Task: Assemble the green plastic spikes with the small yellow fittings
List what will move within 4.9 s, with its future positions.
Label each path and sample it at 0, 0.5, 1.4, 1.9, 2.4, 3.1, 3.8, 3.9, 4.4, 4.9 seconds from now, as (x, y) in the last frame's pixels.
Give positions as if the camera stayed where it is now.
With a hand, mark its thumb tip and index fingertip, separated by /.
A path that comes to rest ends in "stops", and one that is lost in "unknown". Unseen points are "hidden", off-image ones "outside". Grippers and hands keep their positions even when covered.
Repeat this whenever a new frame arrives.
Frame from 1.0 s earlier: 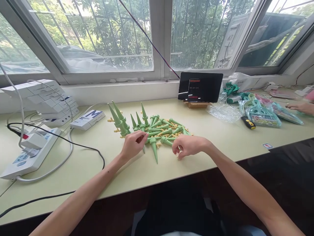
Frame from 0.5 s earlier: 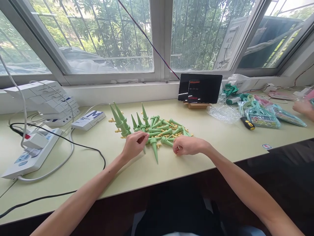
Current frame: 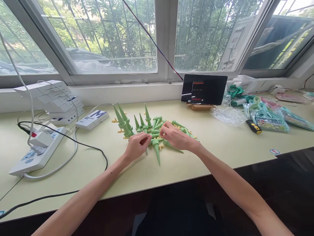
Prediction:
green plastic spike: (156, 150) (156, 150) (157, 152) (157, 152) (157, 149) (156, 138) stops
left hand: (151, 137)/(151, 141) (152, 139)/(153, 140) (156, 142)/(156, 141) (156, 142)/(156, 142) (154, 140)/(153, 139) stops
right hand: (163, 136)/(163, 138) (161, 132)/(159, 135) (162, 131)/(160, 131) (161, 134)/(159, 134) (162, 131)/(160, 131) (163, 130)/(160, 130) (162, 131)/(159, 131) (161, 132)/(158, 132) stops

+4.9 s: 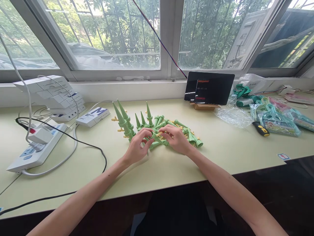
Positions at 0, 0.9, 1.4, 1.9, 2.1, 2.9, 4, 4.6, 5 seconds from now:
right hand: (161, 133)/(158, 134) (159, 135)/(159, 133) (160, 133)/(163, 140) (161, 134)/(160, 135) (161, 133)/(162, 139) (161, 133)/(162, 138) (161, 134)/(159, 135) (161, 134)/(160, 135) (161, 134)/(169, 142)

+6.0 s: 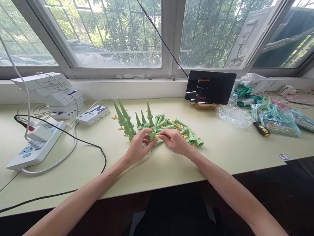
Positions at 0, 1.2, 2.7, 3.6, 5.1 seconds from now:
small yellow fitting: (157, 136) (157, 137) (157, 138) (157, 139) (150, 131)
left hand: (157, 141)/(153, 134) (156, 141)/(153, 135) (156, 142)/(154, 139) (156, 143)/(153, 140) (152, 135)/(152, 133)
right hand: (160, 136)/(161, 141) (161, 136)/(163, 142) (159, 136)/(165, 145) (160, 136)/(165, 146) (154, 148)/(166, 149)

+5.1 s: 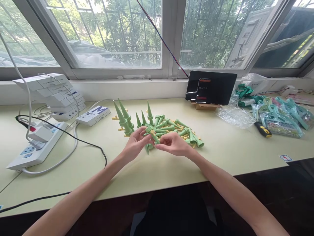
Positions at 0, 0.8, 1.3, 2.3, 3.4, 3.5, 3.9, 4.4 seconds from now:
green plastic spike: (154, 135) (154, 132) (156, 131) (148, 93) (145, 103) stops
small yellow fitting: (151, 132) hidden hidden (144, 92) (140, 102) stops
left hand: (152, 135)/(152, 133) (149, 132)/(146, 139) (151, 135)/(147, 141) (156, 148)/(156, 153) (155, 148)/(154, 154) stops
right hand: (155, 148)/(166, 149) (162, 133)/(160, 132) (165, 129)/(162, 129) (145, 85)/(150, 92) (143, 98)/(149, 102) (143, 98)/(149, 102) (142, 100)/(149, 103) (140, 101)/(145, 96)

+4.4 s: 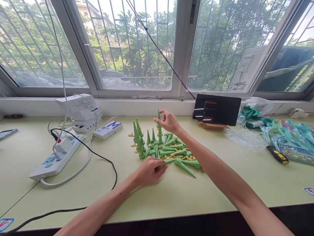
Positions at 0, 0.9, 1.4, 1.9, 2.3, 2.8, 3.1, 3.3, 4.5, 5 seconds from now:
left hand: (166, 166)/(163, 173) (162, 158)/(155, 168) (163, 160)/(162, 165) (163, 159)/(158, 167) (162, 159)/(158, 167) (162, 155)/(159, 162) (161, 154)/(159, 160) (165, 159)/(162, 160) (165, 165)/(164, 160) (164, 159)/(164, 155)
right hand: (155, 119)/(159, 115) (177, 149)/(176, 154) (173, 156)/(173, 160) (172, 157)/(173, 163) (172, 157)/(174, 163) (172, 158)/(174, 163) (172, 157)/(173, 162) (173, 156)/(172, 160) (173, 156)/(171, 156) (172, 159)/(169, 155)

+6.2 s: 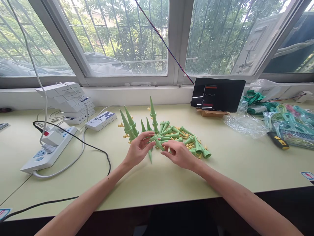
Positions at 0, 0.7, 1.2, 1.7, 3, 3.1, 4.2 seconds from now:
green plastic spike: (158, 144) (159, 144) (159, 143) (160, 144) (161, 152) stops
left hand: (155, 142)/(155, 135) (155, 141)/(156, 136) (155, 141)/(157, 136) (156, 142)/(156, 137) (159, 144)/(159, 141) stops
right hand: (162, 153)/(162, 151) (162, 154)/(165, 151) (163, 152)/(164, 153) (163, 154)/(163, 154) (170, 141)/(169, 145) (173, 139)/(170, 140) (171, 142)/(169, 146)

